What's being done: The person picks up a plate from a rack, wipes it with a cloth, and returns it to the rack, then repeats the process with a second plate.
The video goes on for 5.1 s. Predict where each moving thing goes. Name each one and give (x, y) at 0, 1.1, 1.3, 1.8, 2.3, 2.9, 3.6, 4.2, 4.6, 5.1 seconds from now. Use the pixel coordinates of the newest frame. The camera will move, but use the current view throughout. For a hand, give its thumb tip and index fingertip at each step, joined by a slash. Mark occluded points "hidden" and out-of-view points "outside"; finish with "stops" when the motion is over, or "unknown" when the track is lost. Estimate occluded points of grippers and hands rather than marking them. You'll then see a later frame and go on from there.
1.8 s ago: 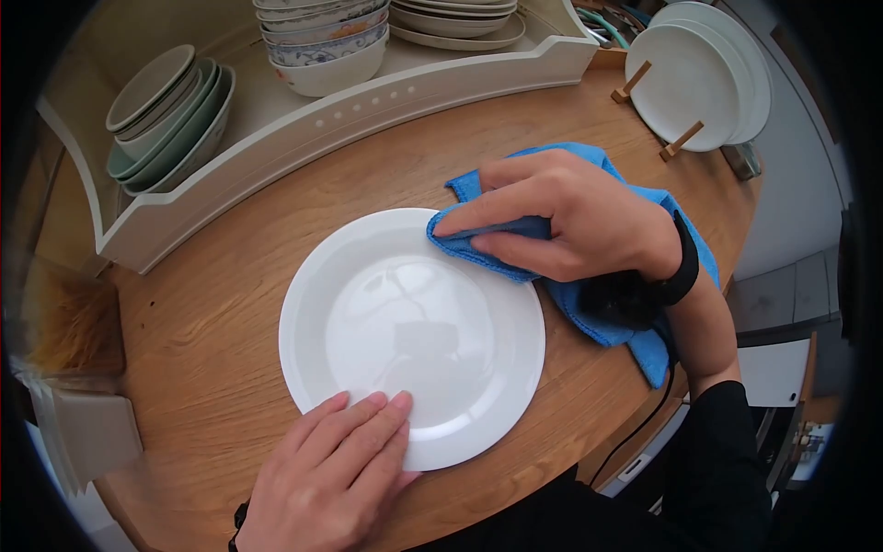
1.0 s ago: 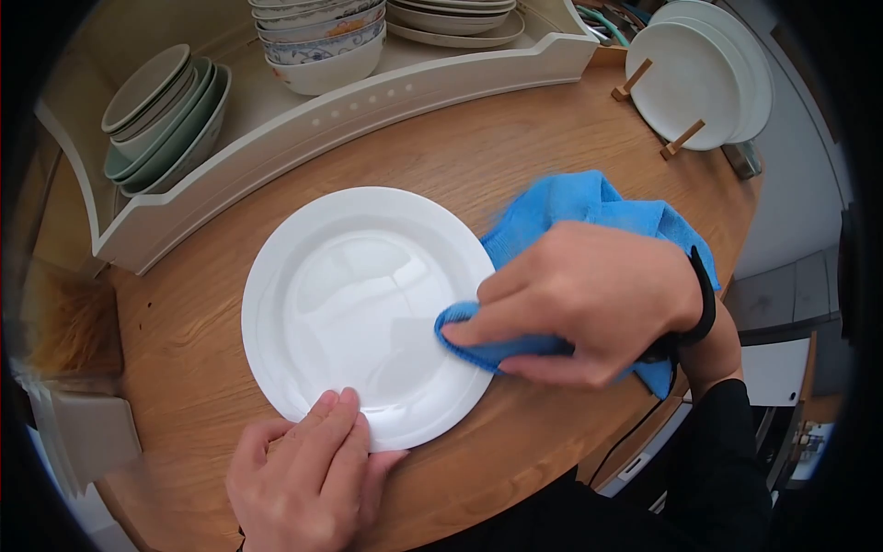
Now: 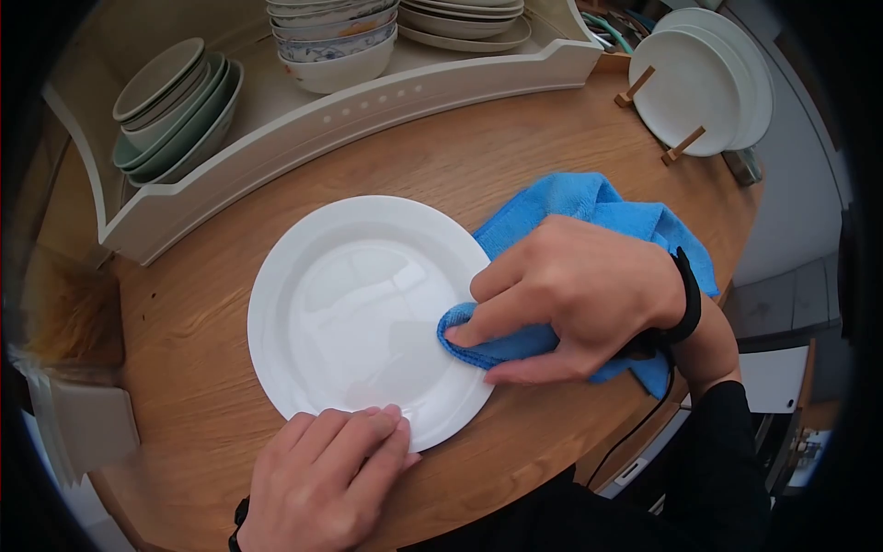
white round plate: (377, 323) (381, 322) (390, 322) (388, 322) (388, 321) (389, 322) (384, 327) (386, 330) (387, 329) (401, 326)
left hand: (405, 455)/(402, 433) (401, 452)/(404, 433) (399, 452)/(403, 431) (398, 457)/(404, 434) (389, 459)/(402, 437) (424, 456)/(408, 438) (414, 459)/(404, 439) (410, 459)/(408, 440) (412, 461)/(409, 440) (406, 459)/(424, 438)
right hand: (500, 360)/(483, 333) (494, 281)/(466, 272) (504, 313)/(491, 307) (496, 294)/(479, 275) (524, 337)/(483, 333) (506, 270)/(462, 251) (505, 347)/(464, 337) (506, 405)/(508, 384) (515, 386)/(476, 364) (511, 278)/(482, 260)

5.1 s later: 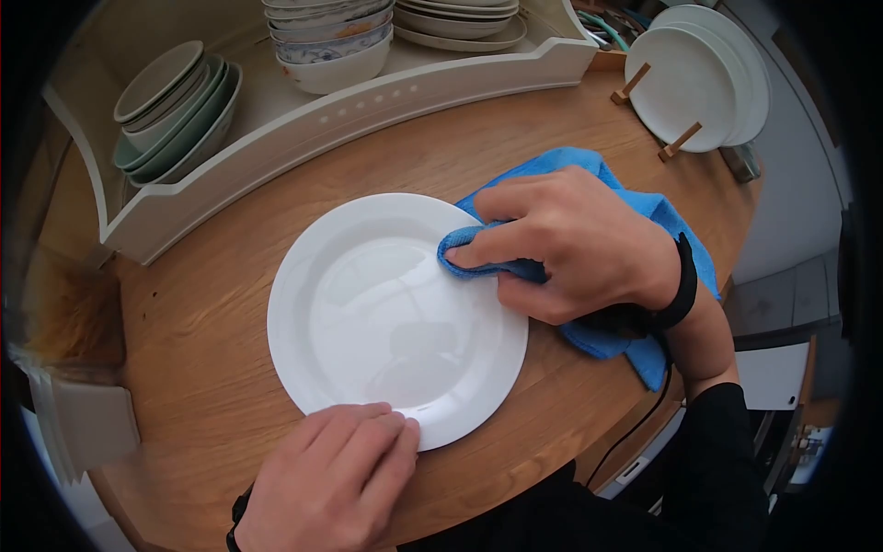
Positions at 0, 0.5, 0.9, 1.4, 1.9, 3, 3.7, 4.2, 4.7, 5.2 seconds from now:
white round plate: (397, 322) (394, 320) (398, 320) (394, 323) (393, 322) (392, 326) (402, 306) (404, 290) (400, 297) (386, 328)
blue microfiber cloth: (593, 254) (596, 265) (603, 259) (597, 259) (596, 267) (595, 277) (602, 260) (600, 250) (600, 261) (588, 263)
left hand: (403, 455)/(421, 433) (405, 447)/(414, 428) (408, 449)/(416, 429) (401, 450)/(413, 429) (407, 450)/(417, 432) (403, 453)/(414, 431) (399, 444)/(393, 394) (375, 427)/(377, 390) (378, 422)/(374, 396) (425, 459)/(414, 441)
right hand: (507, 273)/(478, 255) (502, 408)/(482, 388) (505, 315)/(496, 303) (529, 332)/(506, 312) (505, 403)/(482, 381) (488, 423)/(431, 400) (513, 303)/(490, 294) (500, 246)/(470, 228) (508, 391)/(483, 364) (485, 295)/(453, 287)

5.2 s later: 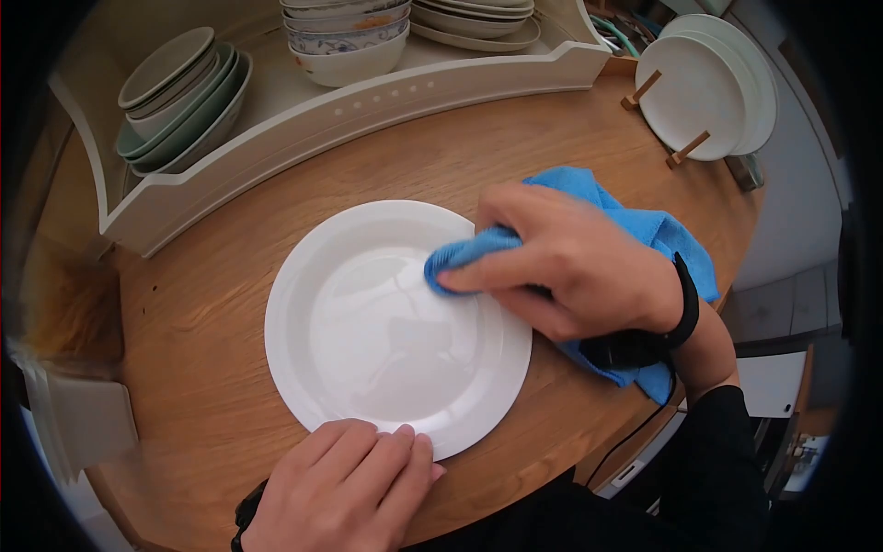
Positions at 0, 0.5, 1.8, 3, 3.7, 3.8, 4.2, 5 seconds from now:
white round plate: (399, 330) (394, 336) (406, 347) (411, 338) (410, 340) (411, 339) (406, 319) (401, 315)
blue microfiber cloth: (604, 269) (609, 271) (578, 224) (607, 212) (610, 279) (607, 277) (602, 268) (593, 287)
left hand: (436, 464)/(427, 446) (427, 461)/(416, 448) (429, 482)/(426, 446) (440, 479)/(441, 440) (441, 477)/(441, 444) (442, 478)/(442, 443) (441, 468)/(422, 428) (403, 449)/(398, 416)
right hand: (499, 298)/(468, 289) (505, 388)/(492, 381) (513, 302)/(497, 283) (508, 284)/(512, 267) (508, 460)/(496, 427) (504, 451)/(493, 422) (517, 412)/(528, 387) (489, 422)/(450, 404)

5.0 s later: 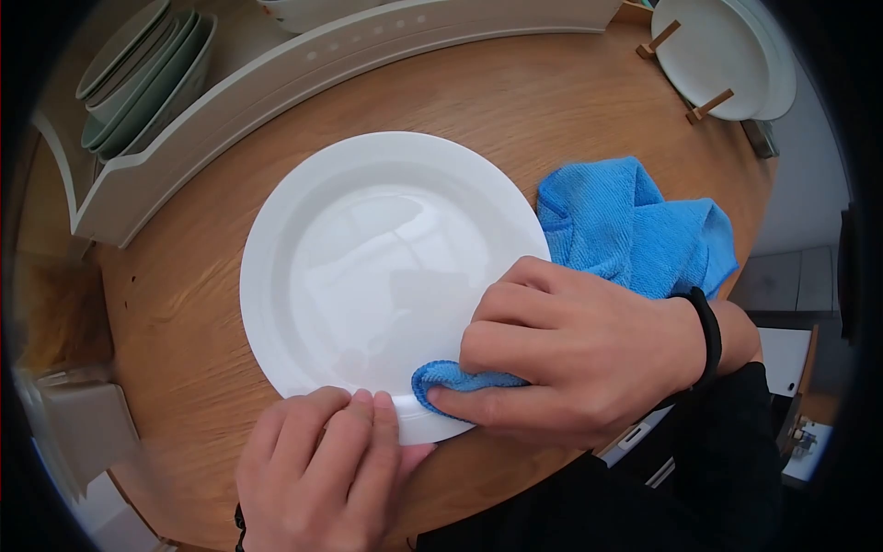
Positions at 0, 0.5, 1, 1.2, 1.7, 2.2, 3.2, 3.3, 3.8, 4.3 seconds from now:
white round plate: (396, 287) (389, 279) (385, 279) (383, 280) (387, 262) (389, 278) (389, 286) stops
blue microfiber cloth: (625, 253) (622, 240) (626, 242) (620, 244) (623, 241) (624, 243) (621, 238) (621, 234) stops
left hand: (404, 442)/(395, 411) (428, 447)/(419, 404) (390, 430)/(373, 399) (402, 431)/(379, 402) (390, 422)/(369, 374) (406, 438)/(384, 399) (420, 446)/(409, 409) stops
right hand: (502, 409)/(457, 392) (538, 350)/(507, 321) (522, 374)/(478, 348) (506, 390)/(455, 370) (535, 320)/(498, 280) (515, 394)/(450, 373) (518, 394)/(475, 377) (525, 387)/(485, 368) (513, 383)/(480, 370) (537, 363)/(506, 344)

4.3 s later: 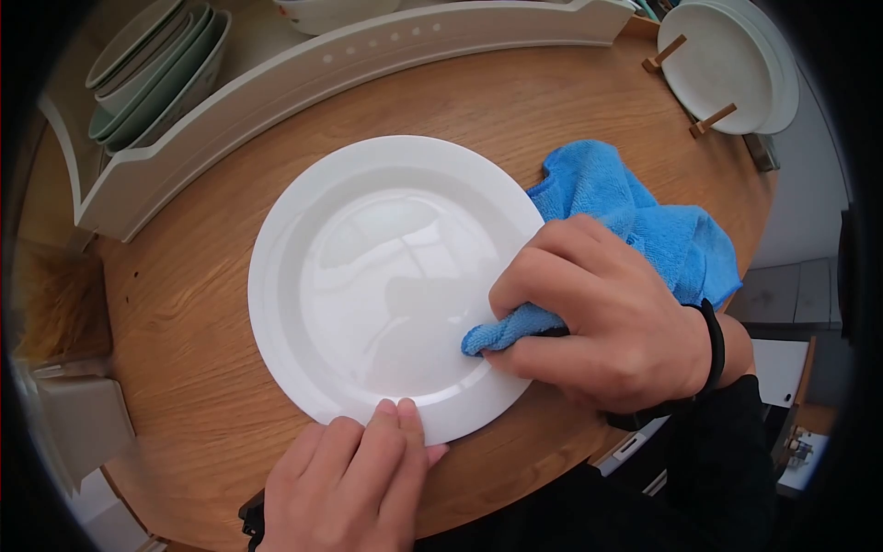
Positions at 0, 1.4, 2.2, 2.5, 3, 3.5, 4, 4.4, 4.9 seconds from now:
white round plate: (402, 290) (377, 306) (374, 322) (370, 324) (381, 319) (378, 322) (384, 323) (388, 321) (394, 316)
blue microfiber cloth: (624, 241) (605, 285) (587, 322) (576, 338) (594, 334) (591, 332) (601, 335) (600, 338) (614, 330)
left hand: (426, 449)/(414, 413) (426, 451)/(403, 420) (416, 456)/(396, 431) (414, 455)/(397, 434) (417, 453)/(402, 434) (415, 451)/(401, 434) (413, 457)/(401, 439) (416, 452)/(404, 439) (419, 449)/(407, 435)
right hand: (541, 369)/(511, 350) (486, 359)/(504, 336) (496, 335)/(526, 329) (497, 333)/(504, 321) (493, 319)/(496, 307) (490, 321)/(499, 304) (497, 318)/(512, 303) (461, 350)/(476, 335) (505, 297)/(515, 284)

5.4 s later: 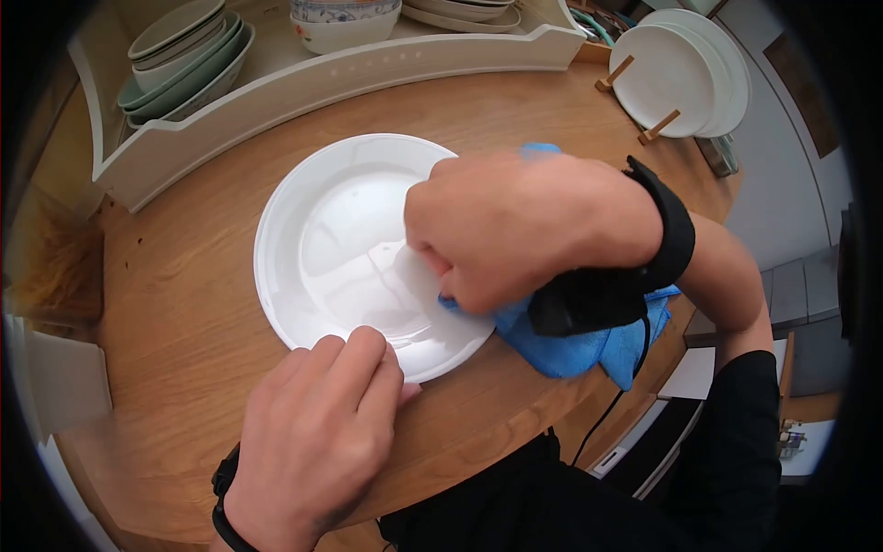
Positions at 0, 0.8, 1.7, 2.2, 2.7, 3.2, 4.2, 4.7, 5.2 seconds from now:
white round plate: (381, 258) (403, 257) (388, 257) (356, 269) (362, 269) (371, 263) (352, 265) (366, 261) (346, 271)
blue microfiber cloth: (566, 273) (594, 283) (567, 260) (495, 220) (539, 206) (554, 211) (512, 181) (566, 187) (470, 190)
left hand: (397, 389)/(388, 366) (406, 392)/(394, 367) (383, 403)/(388, 375) (382, 410)/(387, 382) (379, 399)/(388, 380) (366, 406)/(394, 372) (360, 406)/(387, 373) (366, 403)/(391, 365) (368, 407)/(391, 368)
right hand: (464, 271)/(471, 262) (493, 225)/(497, 215) (445, 172)/(458, 162) (299, 213)/(311, 194) (391, 313)/(398, 284) (443, 172)/(447, 163) (358, 309)/(376, 279) (453, 210)/(469, 194) (312, 190)/(327, 173)

